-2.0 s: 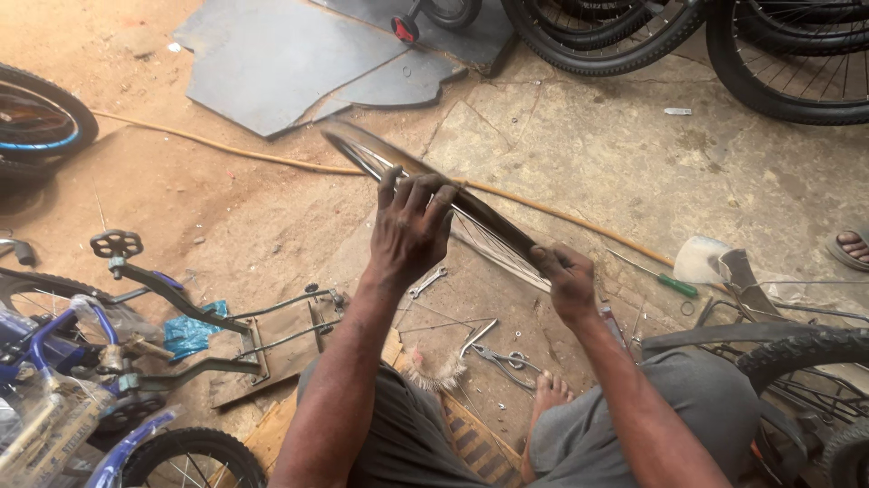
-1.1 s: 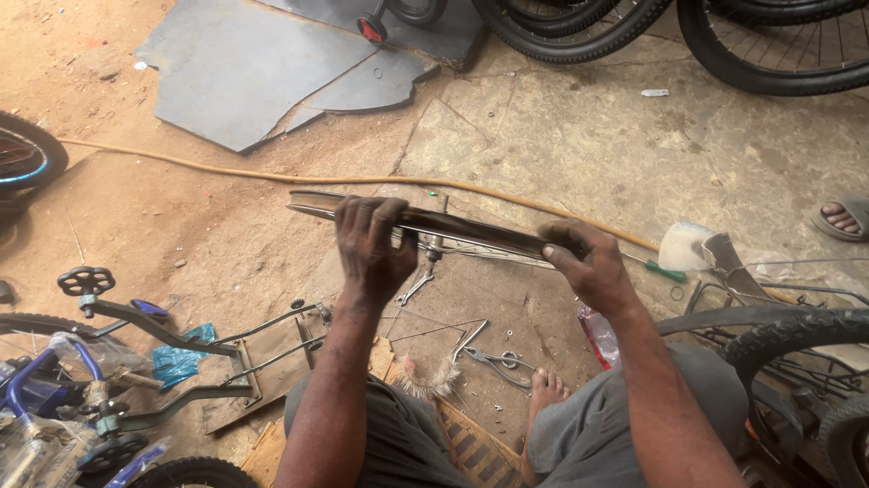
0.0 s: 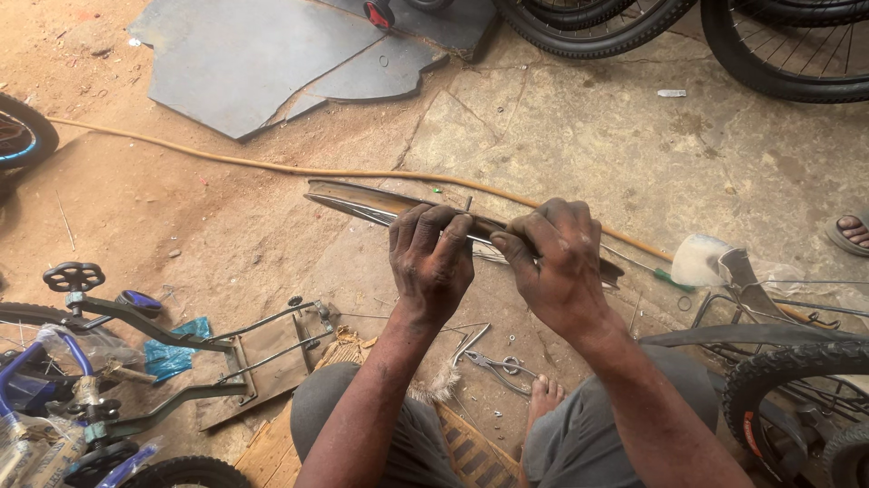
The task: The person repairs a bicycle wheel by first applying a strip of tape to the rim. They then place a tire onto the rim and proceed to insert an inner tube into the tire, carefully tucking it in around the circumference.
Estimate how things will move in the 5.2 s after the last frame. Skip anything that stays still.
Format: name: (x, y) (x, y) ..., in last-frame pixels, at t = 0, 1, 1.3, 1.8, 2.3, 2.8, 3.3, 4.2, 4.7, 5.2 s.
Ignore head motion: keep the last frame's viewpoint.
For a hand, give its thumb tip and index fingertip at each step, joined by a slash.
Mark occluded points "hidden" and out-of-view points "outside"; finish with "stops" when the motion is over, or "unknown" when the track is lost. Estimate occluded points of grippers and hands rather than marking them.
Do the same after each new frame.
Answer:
silver spoked bicycle wheel rim: (462, 228) (459, 237) (463, 237) (452, 233) (436, 245) (428, 247) (426, 252) (407, 238) (423, 232) (446, 209)
left hand: (466, 228)/(467, 218) (468, 227)/(469, 218) (464, 226)/(466, 230) (482, 249)/(473, 245) (469, 268)/(449, 254) (442, 255)/(436, 254) (426, 242)/(431, 233) (388, 210)/(332, 171) (421, 219)/(406, 216) (315, 214)/(308, 232)
right hand: (495, 244)/(512, 240) (486, 233)/(504, 250) (489, 231)/(518, 238) (505, 246)/(515, 240) (539, 270)/(530, 265) (512, 286)/(510, 273) (518, 263)/(503, 259) (438, 322)/(445, 279) (486, 261)/(486, 257) (547, 229)/(558, 215)

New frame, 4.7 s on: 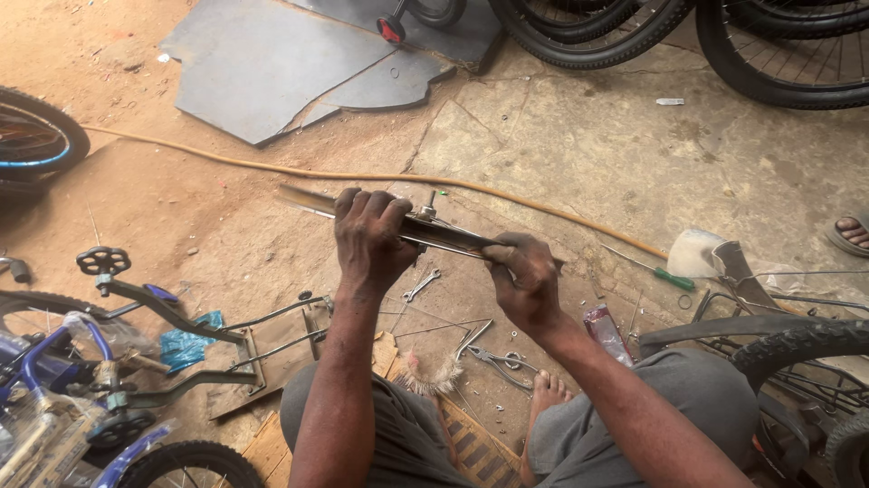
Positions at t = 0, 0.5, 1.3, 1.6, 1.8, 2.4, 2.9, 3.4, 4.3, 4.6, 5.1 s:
silver spoked bicycle wheel rim: (422, 228) (445, 209) (459, 238) (467, 240) (469, 240) (483, 240) stops
black knobby tire with orange label: (805, 386) (805, 386) outside outside outside outside outside outside outside outside outside
flat dark grey inner tube: (733, 325) (733, 325) (733, 325) (733, 325) (733, 325) (733, 325) (733, 325) (733, 325) outside (814, 414) outside
left hand: (421, 217)/(406, 214) (320, 217)/(313, 234) (407, 295)/(391, 303) (419, 278)/(407, 281) (435, 279)/(431, 280) (559, 245)/(550, 237) outside/(855, 273) outside/(856, 302) (859, 371)/(851, 316) (847, 376)/(830, 313) (821, 375)/(806, 339)
right hand: (485, 257)/(484, 253) (543, 226)/(553, 212) outside outside outside outside outside outside outside (747, 428)/(739, 425) (868, 381)/(868, 389)

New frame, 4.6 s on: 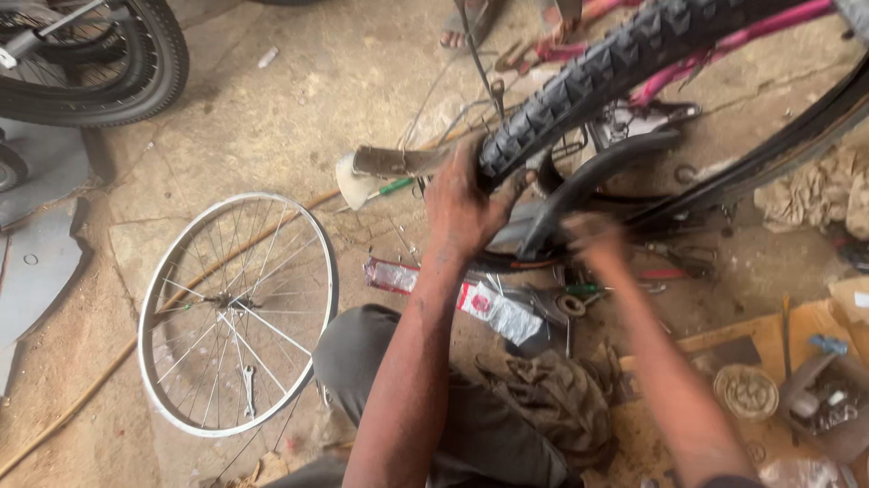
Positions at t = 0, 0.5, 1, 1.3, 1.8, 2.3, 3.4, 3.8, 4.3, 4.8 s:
black knobby tire with orange label: (672, 115) (688, 111) (700, 137) (578, 64) (169, 64) (266, 250) (270, 249) (278, 250) stops
flat dark grey inner tube: (597, 176) (621, 119) (444, 207) stops
left hand: (530, 174)/(486, 135) (521, 185)/(496, 164) (498, 234)/(484, 175) (306, 154)/(246, 110) outside (199, 347)/(186, 369) (229, 361)/(209, 372) (227, 362)/(196, 375) (228, 362)/(201, 375) (231, 360)/(208, 373)
right hand: (575, 222)/(573, 223) (597, 129)/(605, 132) (702, 256)/(682, 257) (767, 210)/(728, 195) outside (324, 151)/(329, 109) (300, 151)/(310, 105) (327, 151)/(333, 107) (322, 151)/(328, 106) (319, 152)/(323, 109)

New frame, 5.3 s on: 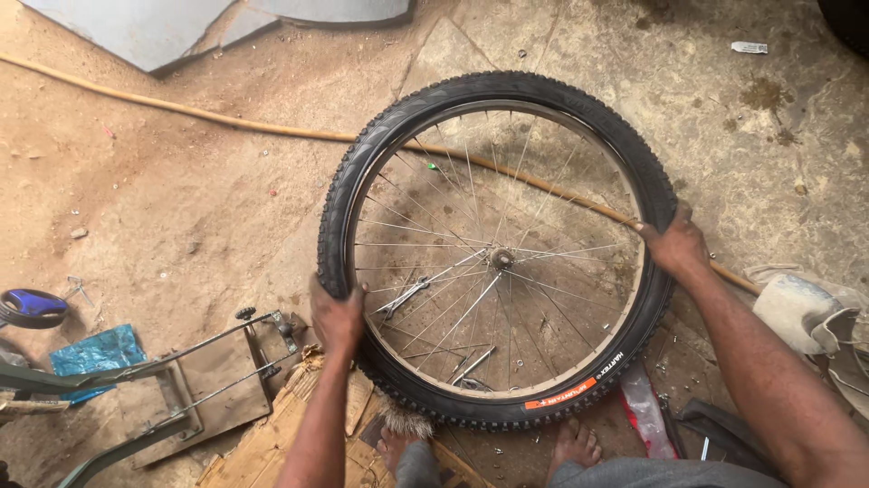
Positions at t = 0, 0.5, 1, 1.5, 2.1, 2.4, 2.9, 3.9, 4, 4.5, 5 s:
silver spoked bicycle wheel rim: (500, 255) (500, 282) (507, 273) (509, 283) (506, 279) (506, 278) (489, 244) (481, 253) (476, 249) stops
black knobby tire with orange label: (497, 249) (498, 269) (496, 253) (503, 262) (509, 258) (507, 260) (488, 229) (487, 230) (484, 227) (491, 233) (477, 235)
small metal tire lever: (474, 365) (474, 365) (474, 365) (474, 365) (474, 365) (474, 365) (474, 365) (474, 365) (474, 365) (474, 365) (457, 429)
left hand: (360, 290)/(318, 280) (361, 327)/(343, 314) (367, 326)/(356, 309) (382, 340)/(327, 328) (405, 379)/(379, 366) (397, 373)/(372, 359) (359, 298)/(326, 280) (392, 345)/(358, 345) (387, 341)/(346, 337) (384, 337)/(364, 338) (385, 339)/(357, 341)
right hand: (640, 228)/(690, 205) (647, 268)/(702, 246) (646, 291)/(695, 279) (642, 330)/(674, 339) (573, 278)/(582, 260) (538, 289)/(558, 283) (638, 203)/(684, 170) (630, 239)/(679, 217) (634, 245)/(664, 221) (468, 423)/(458, 401) (480, 427)/(466, 412)

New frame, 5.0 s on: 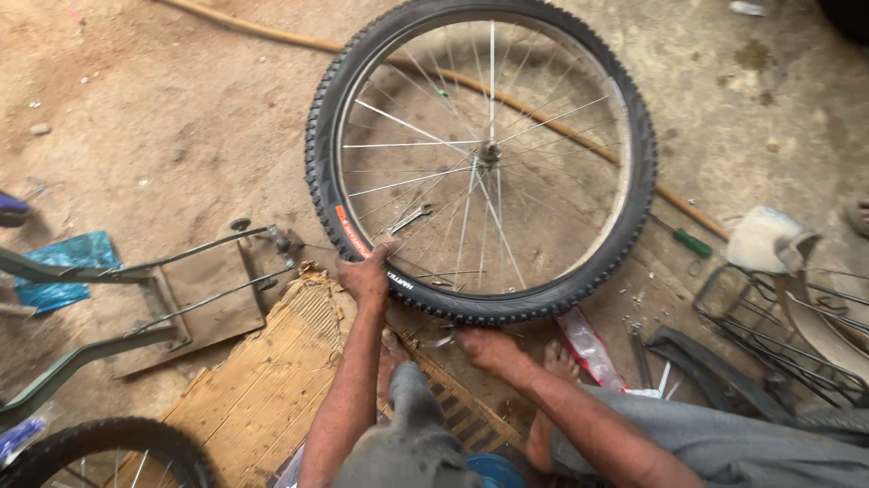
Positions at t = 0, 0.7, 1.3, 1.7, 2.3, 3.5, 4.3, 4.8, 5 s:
silver spoked bicycle wheel rim: (486, 155) (498, 180) (500, 168) (494, 176) (496, 191) (486, 187) (484, 181) (491, 180) (501, 181)
black knobby tire with orange label: (481, 156) (492, 178) (494, 145) (485, 157) (486, 174) (476, 171) (463, 171) (483, 166) (496, 163)
small metal tire lever: (445, 340) (426, 315) (409, 268) (405, 268) (402, 309) (463, 315) (428, 327) (427, 285) (423, 280)
left hand: (385, 249)/(354, 253) (399, 257)/(345, 260) (386, 251)/(338, 246) (389, 264)/(340, 264) (391, 273)/(366, 259) (382, 265)/(346, 262) (373, 260)/(333, 250) (402, 279)/(376, 286) (409, 283)/(387, 285)
right hand: (464, 345)/(450, 332) (446, 328)/(438, 317) (427, 274)/(428, 278) (426, 278)/(432, 289) (408, 330)/(407, 337) (482, 317)/(489, 314) (441, 351)/(445, 346) (456, 296)/(453, 297) (443, 291)/(439, 292)

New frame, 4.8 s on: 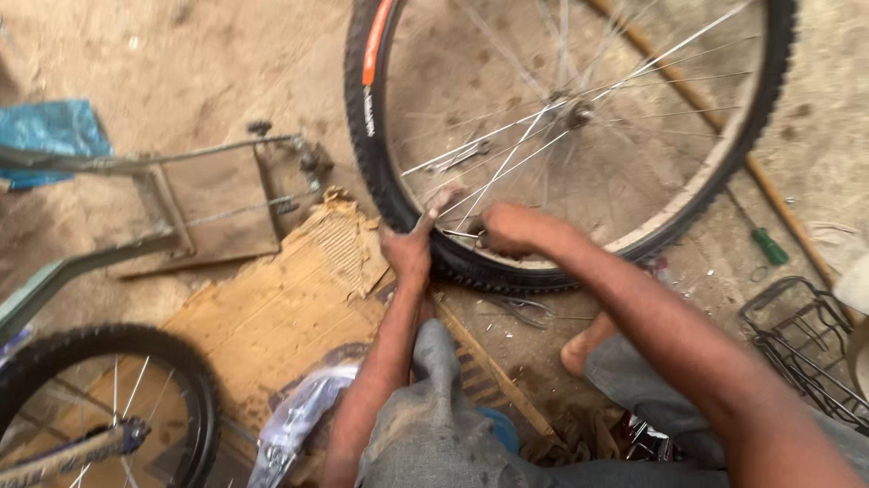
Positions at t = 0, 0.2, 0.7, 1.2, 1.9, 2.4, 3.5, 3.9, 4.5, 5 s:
black knobby tire with orange label: (570, 88) (589, 89) (588, 88) (568, 94) (590, 84) (565, 101) (595, 81) (579, 79) (560, 81) (551, 113)
small metal tire lever: (464, 235) (465, 233) (453, 257) (463, 259) (507, 260) (468, 281) (471, 236) (454, 253) (483, 313) hidden
left hand: (432, 210)/(399, 208) (439, 216)/(412, 209) (439, 221)/(427, 212) (432, 223)/(421, 217) (438, 214)/(416, 203) (432, 226)/(418, 219) (430, 208)/(374, 192) (429, 203)/(399, 186) (421, 199)/(366, 188) (412, 214)/(398, 201)
right hand: (490, 243)/(484, 240) (478, 238)/(471, 234) (452, 265)/(455, 270) (493, 276)/(495, 275) (512, 266)/(520, 268) (453, 285)/(453, 287) (485, 241)/(490, 244) (458, 270)/(459, 275) (504, 316)/(492, 300) outside

